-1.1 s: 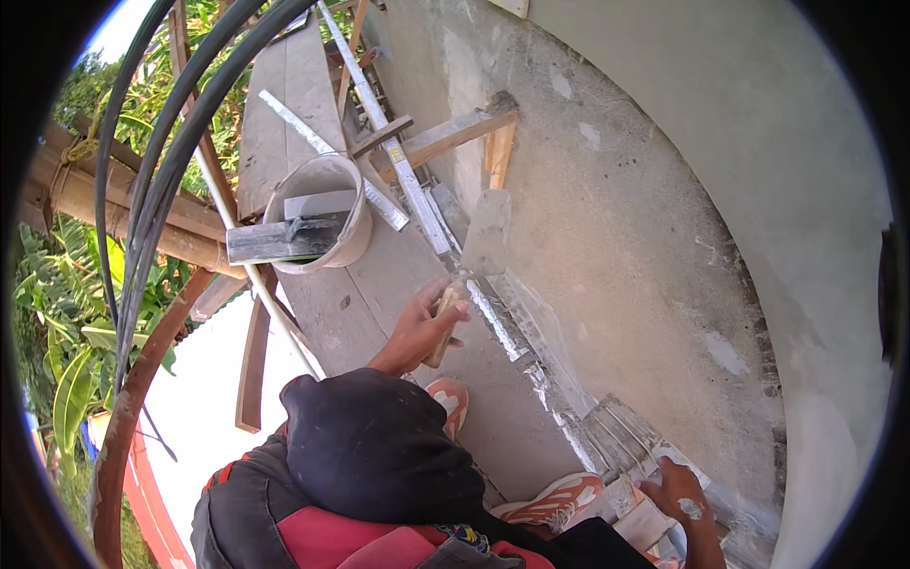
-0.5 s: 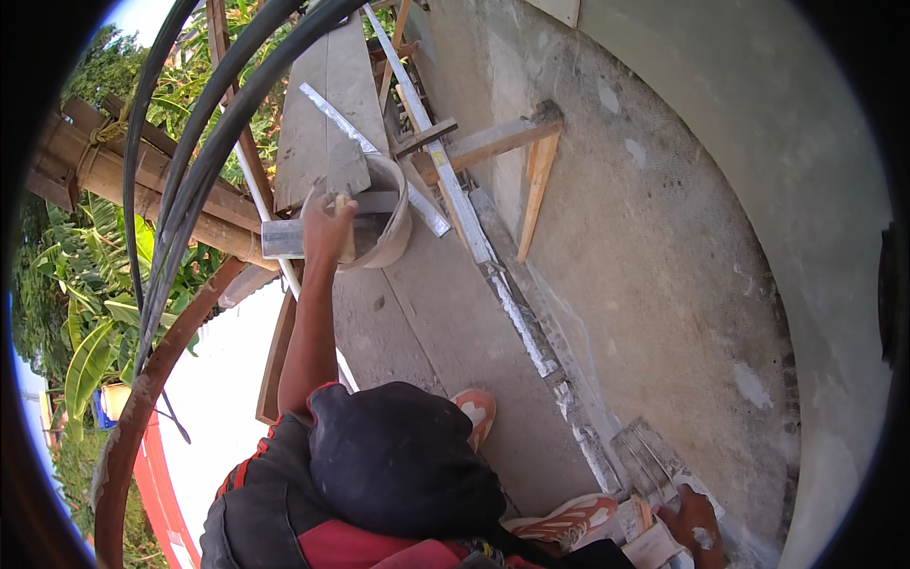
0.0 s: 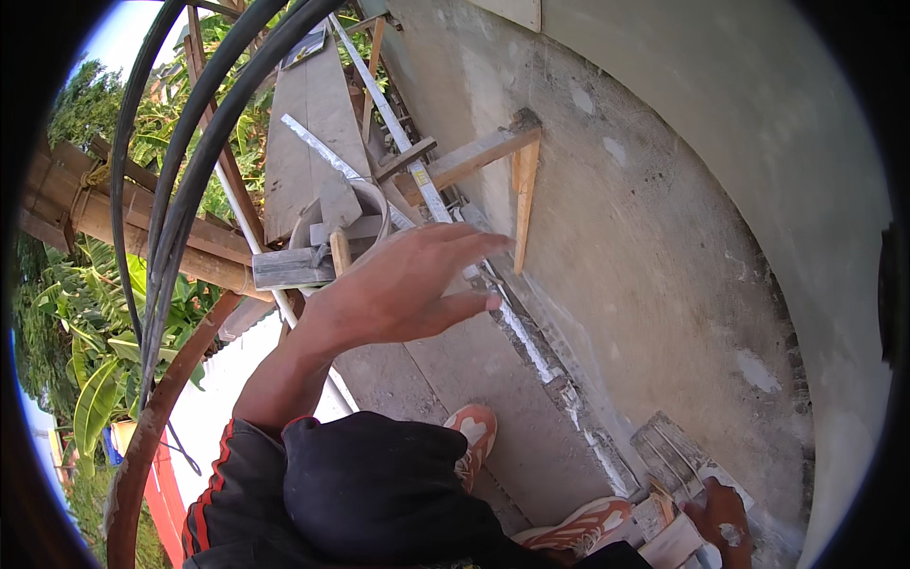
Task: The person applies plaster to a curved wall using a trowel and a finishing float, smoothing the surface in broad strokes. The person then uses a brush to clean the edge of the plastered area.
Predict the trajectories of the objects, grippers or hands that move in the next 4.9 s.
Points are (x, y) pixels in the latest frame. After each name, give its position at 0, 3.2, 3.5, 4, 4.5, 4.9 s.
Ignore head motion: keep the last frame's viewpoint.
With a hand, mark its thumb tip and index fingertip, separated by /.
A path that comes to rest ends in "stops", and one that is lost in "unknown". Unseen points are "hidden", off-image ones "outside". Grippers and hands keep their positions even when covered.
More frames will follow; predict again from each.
plaster-covered finishing float: (682, 464) hidden hidden outside outside outside
left hand: (476, 297)/(491, 241) (499, 370)/(491, 363) (510, 365)/(504, 348) (514, 341)/(512, 331) (508, 308)/(526, 289) (501, 329)/(512, 306)

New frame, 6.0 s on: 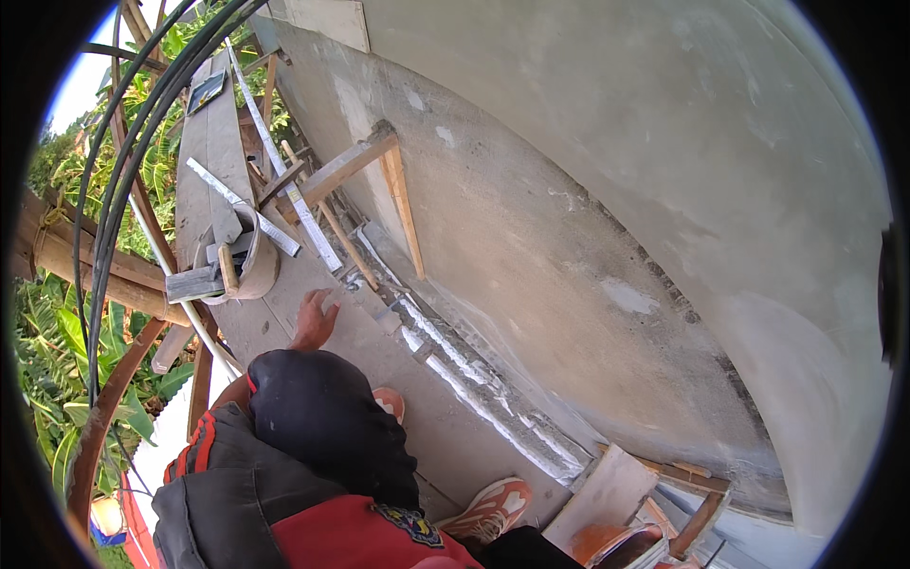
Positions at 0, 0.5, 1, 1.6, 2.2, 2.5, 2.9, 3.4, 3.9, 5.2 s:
orange-handled paintbrush: hidden hidden (488, 113) (409, 25) (411, 40) outside (411, 16) (415, 13) (427, 34) (485, 27)
left hand: (337, 305)/(330, 290) (296, 324)/(281, 313) (311, 295)/(289, 288) (319, 296)/(293, 292) (322, 297)/(301, 299) (321, 296)/(301, 299) (319, 295)/(301, 299) (318, 295)/(300, 300) (318, 295)/(300, 300) (313, 292)/(291, 291)
right hand: (714, 548)/(713, 551) (766, 521)/(764, 528) (475, 77)/(486, 82) outside/(392, 2) (377, 18)/(392, 21) outside (373, 1)/(387, 2) outside (394, 10)/(406, 12) outside/(469, 2)

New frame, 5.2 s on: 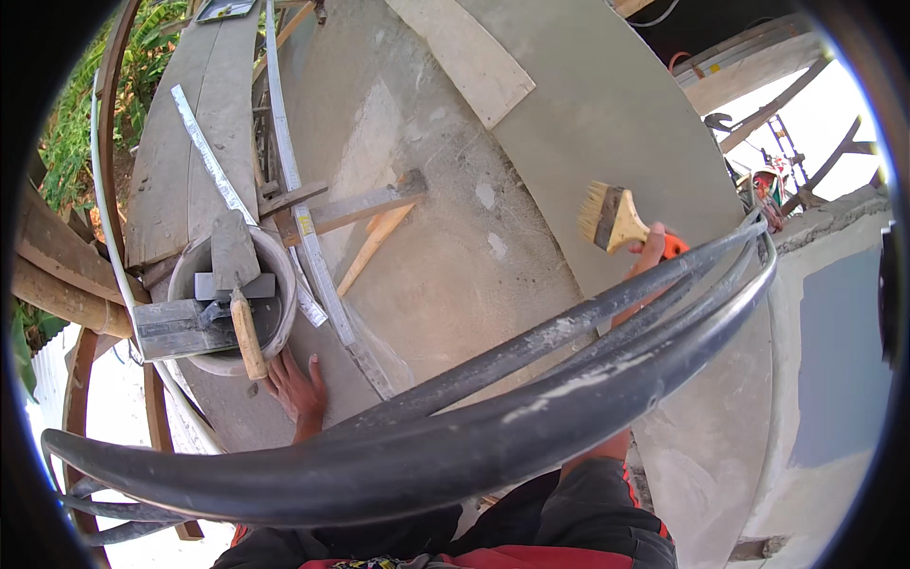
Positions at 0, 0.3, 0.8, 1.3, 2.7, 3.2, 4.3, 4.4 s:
orange-handled paintbrush: (626, 223) (542, 174) (557, 199) (572, 227) (626, 300) (629, 325) (586, 314) (593, 315)
right hand: (656, 226)/(653, 228) (558, 173)/(564, 178) (577, 178)/(584, 179) (590, 212)/(592, 214) (649, 316)/(647, 314) (653, 345)/(649, 340) (603, 336)/(605, 335) (603, 333)/(605, 333)

